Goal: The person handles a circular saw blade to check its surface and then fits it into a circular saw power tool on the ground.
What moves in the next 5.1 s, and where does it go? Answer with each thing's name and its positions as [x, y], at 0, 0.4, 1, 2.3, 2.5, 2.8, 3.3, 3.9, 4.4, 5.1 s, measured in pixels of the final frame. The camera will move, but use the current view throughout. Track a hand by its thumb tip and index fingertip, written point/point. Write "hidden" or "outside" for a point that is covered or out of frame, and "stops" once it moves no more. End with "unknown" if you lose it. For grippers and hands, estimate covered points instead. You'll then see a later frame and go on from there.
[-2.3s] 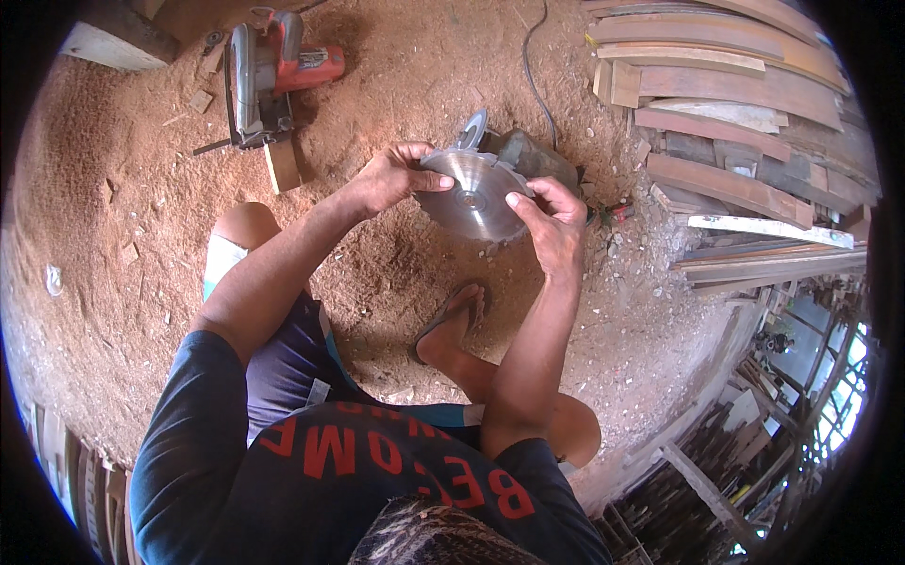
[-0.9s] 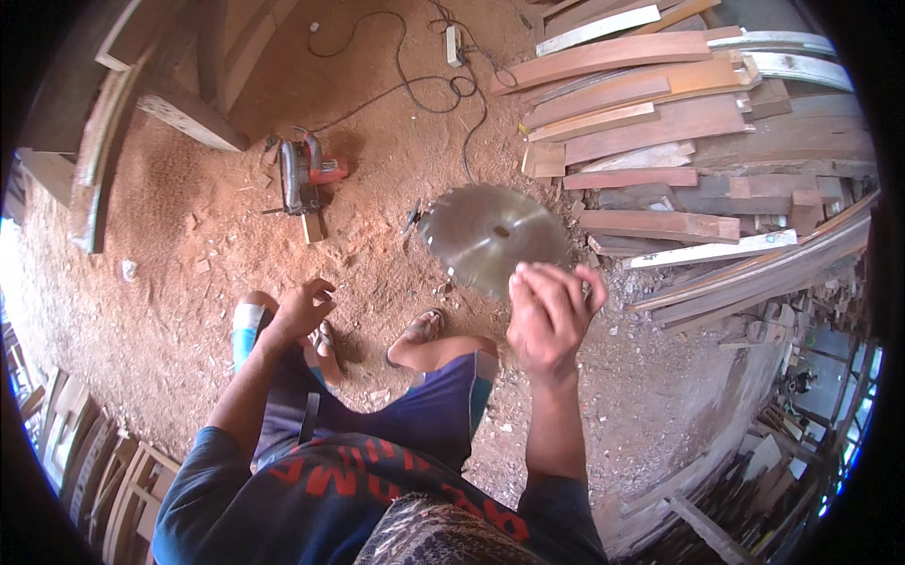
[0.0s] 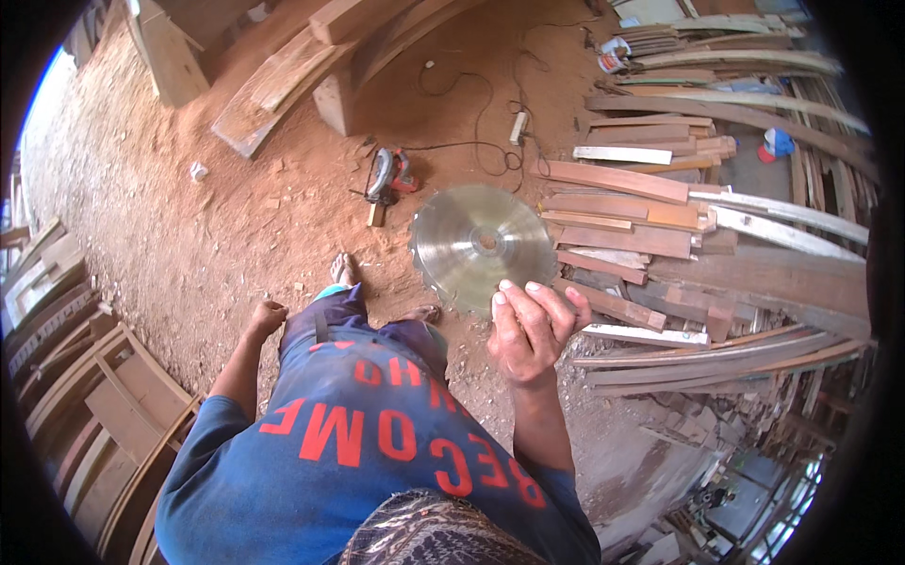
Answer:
silver circular saw blade: [485, 246] [363, 203] [338, 199] [334, 222] [333, 226] [326, 223] [339, 224] [345, 228] [251, 222] [344, 179]
left hand: [285, 308]/[282, 312] [265, 297]/[267, 300] [265, 292]/[265, 294] [313, 220]/[305, 179] [311, 226]/[294, 200] [312, 230]/[289, 215] [327, 227]/[309, 212] [312, 216]/[310, 203] [235, 218]/[231, 220] [329, 170]/[327, 169]
right hand: [498, 300]/[499, 308] [401, 272]/[392, 289] [378, 223]/[368, 211] [388, 243]/[391, 232] [379, 241]/[378, 232] [374, 249]/[361, 235] [370, 228]/[364, 218] [388, 211]/[401, 158] [433, 327]/[439, 331] [472, 282]/[471, 284]

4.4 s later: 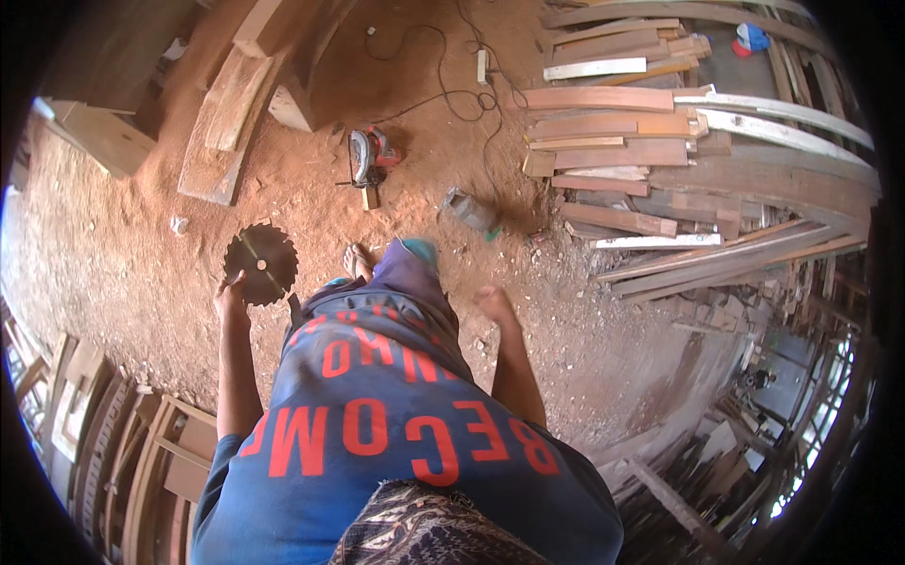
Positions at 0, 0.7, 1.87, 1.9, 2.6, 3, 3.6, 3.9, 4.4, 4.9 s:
silver circular saw blade: [262, 264] [335, 182] [382, 123] [387, 114] outside outside outside outside outside outside
left hand: [244, 268]/[240, 270] [318, 180]/[314, 180] [372, 124]/[366, 123] [376, 114]/[370, 112] outside outside outside outside outside outside
right hand: [470, 296]/[476, 297] [490, 235]/[490, 237] [456, 222]/[455, 227] [454, 224]/[453, 228] [534, 41]/[529, 42] [517, 66]/[514, 72] outside outside outside outside

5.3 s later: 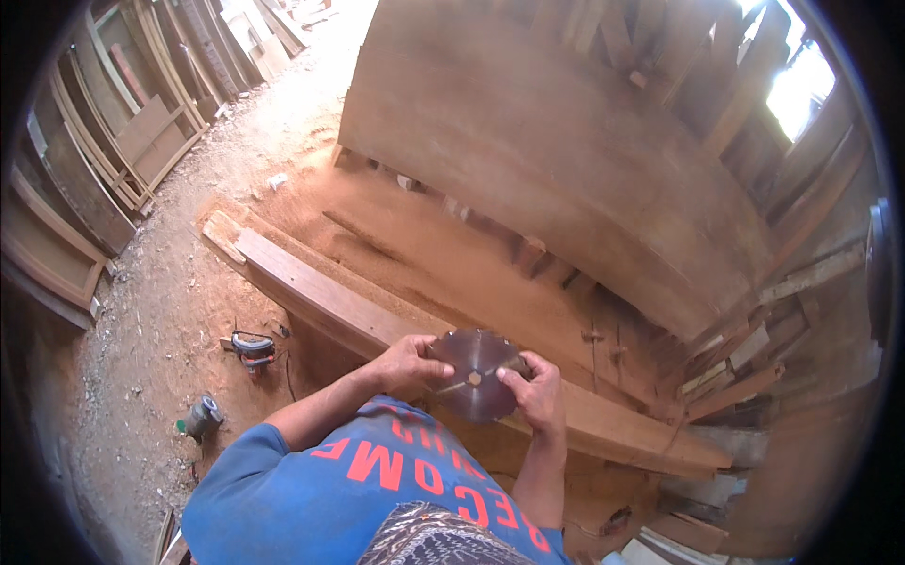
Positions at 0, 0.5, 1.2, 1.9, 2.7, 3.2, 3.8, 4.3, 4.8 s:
silver circular saw blade: [475, 377] [473, 359] [472, 343] [477, 374] stops
left hand: [450, 368]/[457, 353] [450, 352]/[450, 343] [446, 336]/[451, 330] [424, 356]/[429, 335] [447, 369]/[450, 339] [448, 367]/[455, 346] [446, 371]/[441, 360] [444, 374]/[436, 367] [442, 374]/[435, 366]
right hand: [500, 371]/[505, 356] [503, 391]/[531, 363] [478, 406]/[483, 359] [509, 369]/[509, 362] [521, 374]/[515, 363] [513, 376]/[514, 367] [502, 386]/[511, 379] stops

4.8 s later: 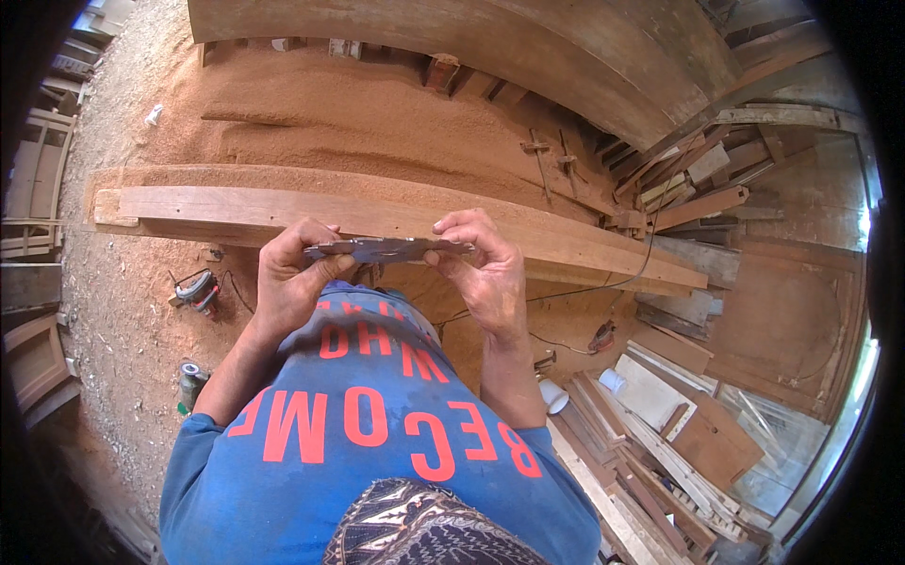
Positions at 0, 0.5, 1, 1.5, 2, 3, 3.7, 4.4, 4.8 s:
silver circular saw blade: [389, 250] [400, 263] [406, 271] [394, 265] [398, 266] [393, 260] [406, 273] [398, 272] [392, 266]
left hand: [349, 259]/[337, 253] [363, 266]/[364, 239] [374, 271]/[379, 244] [364, 273]/[348, 268] [363, 281]/[341, 277] [339, 282]/[329, 291] [370, 283]/[370, 254] [370, 273]/[376, 251] [367, 270]/[367, 245]
right hand: [428, 262]/[439, 247] [434, 262]/[440, 256] [440, 262]/[445, 258] [439, 275]/[446, 261] [445, 285]/[450, 271] [443, 270]/[483, 222] [444, 253]/[453, 245] [436, 253]/[439, 249] [432, 260]/[439, 251]

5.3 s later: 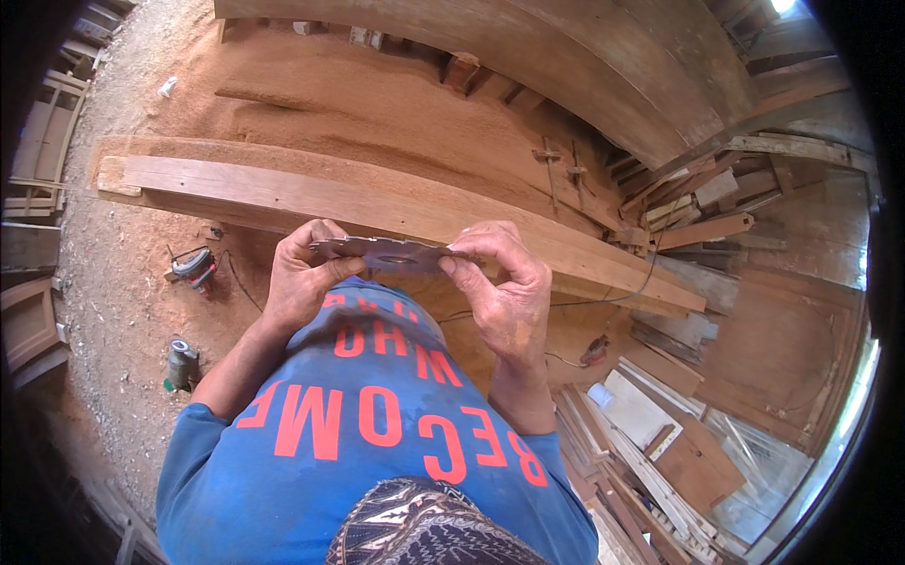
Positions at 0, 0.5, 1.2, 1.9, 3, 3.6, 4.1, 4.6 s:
left hand: [362, 266]/[344, 257] [355, 264]/[334, 256] [330, 257]/[317, 264] [325, 260]/[308, 266] [333, 258]/[311, 263] [348, 263]/[346, 227] [356, 270]/[353, 238] [356, 278]/[347, 253]
right hand: [444, 264]/[453, 254] [439, 280]/[446, 267] [445, 274]/[473, 235] [447, 266]/[469, 231] [453, 264]/[462, 248] [443, 253]/[467, 222] [447, 257]/[470, 225] [447, 263]/[459, 249]

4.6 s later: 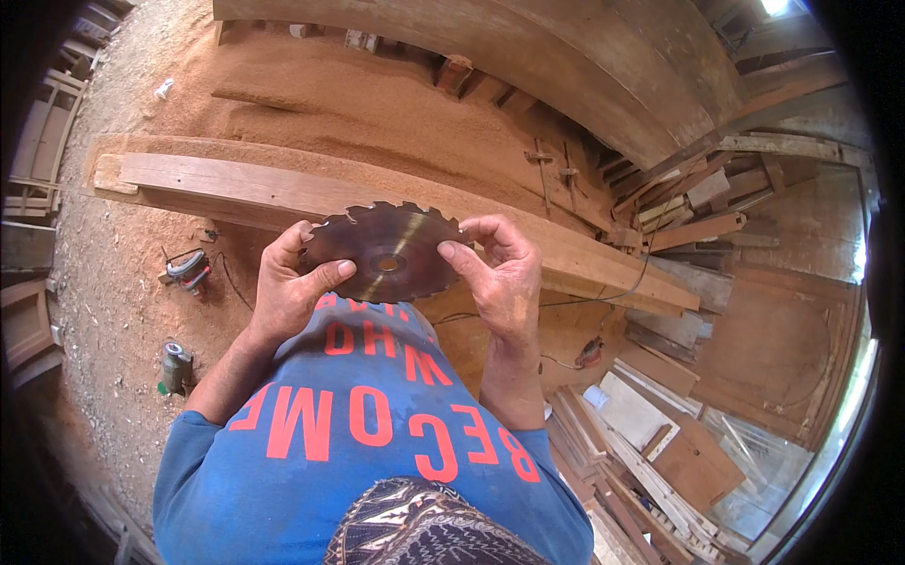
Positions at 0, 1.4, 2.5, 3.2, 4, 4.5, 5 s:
silver circular saw blade: [386, 257] [383, 237] [379, 231] [390, 239] [385, 245] [376, 236] [377, 242]
left hand: [353, 264]/[345, 239] [352, 230]/[351, 219] [358, 254]/[362, 242] [350, 260]/[345, 212] [346, 266]/[343, 252] [332, 261]/[345, 249] [347, 258]/[341, 243]
right hand: [444, 249]/[456, 235] [426, 229]/[430, 222] [404, 247]/[399, 229] [430, 246]/[433, 241] [426, 243]/[436, 231] stops

